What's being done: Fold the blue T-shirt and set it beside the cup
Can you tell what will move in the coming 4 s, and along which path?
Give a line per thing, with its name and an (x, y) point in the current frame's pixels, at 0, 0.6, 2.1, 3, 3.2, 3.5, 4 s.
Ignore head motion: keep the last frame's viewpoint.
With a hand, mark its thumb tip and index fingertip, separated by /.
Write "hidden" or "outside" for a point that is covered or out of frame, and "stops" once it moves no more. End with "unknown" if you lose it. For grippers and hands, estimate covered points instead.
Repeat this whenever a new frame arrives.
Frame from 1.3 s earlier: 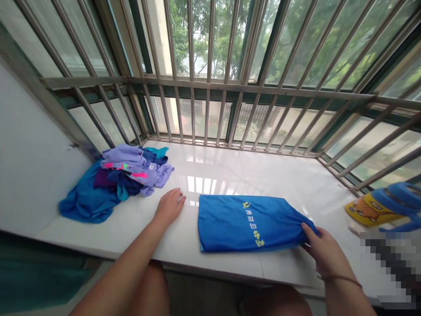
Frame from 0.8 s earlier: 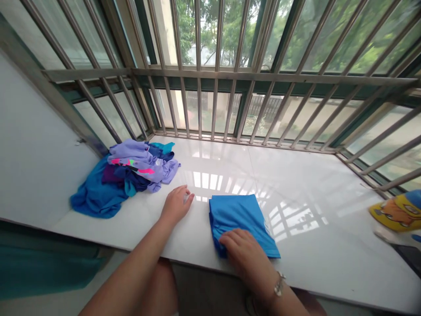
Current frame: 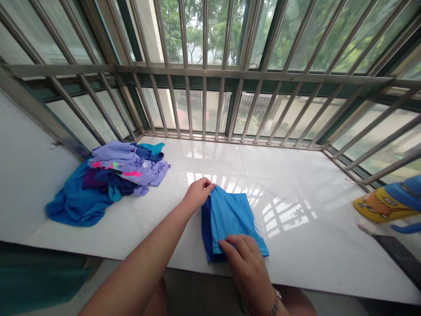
blue T-shirt with printed lettering: (233, 224) (234, 227) (317, 201) stops
lavender shirt with pink print: (128, 164) (128, 164) (128, 164) (124, 162) (128, 162) (179, 212) (196, 236)
left hand: (213, 186)/(210, 190) (217, 215)/(218, 207) (182, 229)/(185, 213) (150, 184)/(148, 173) (152, 182)/(152, 183) (191, 255)/(199, 248) (190, 266)/(209, 257)
right hand: (226, 250)/(217, 244) (211, 273)/(211, 272) (276, 230)/(277, 217) (270, 233)/(269, 221) stops

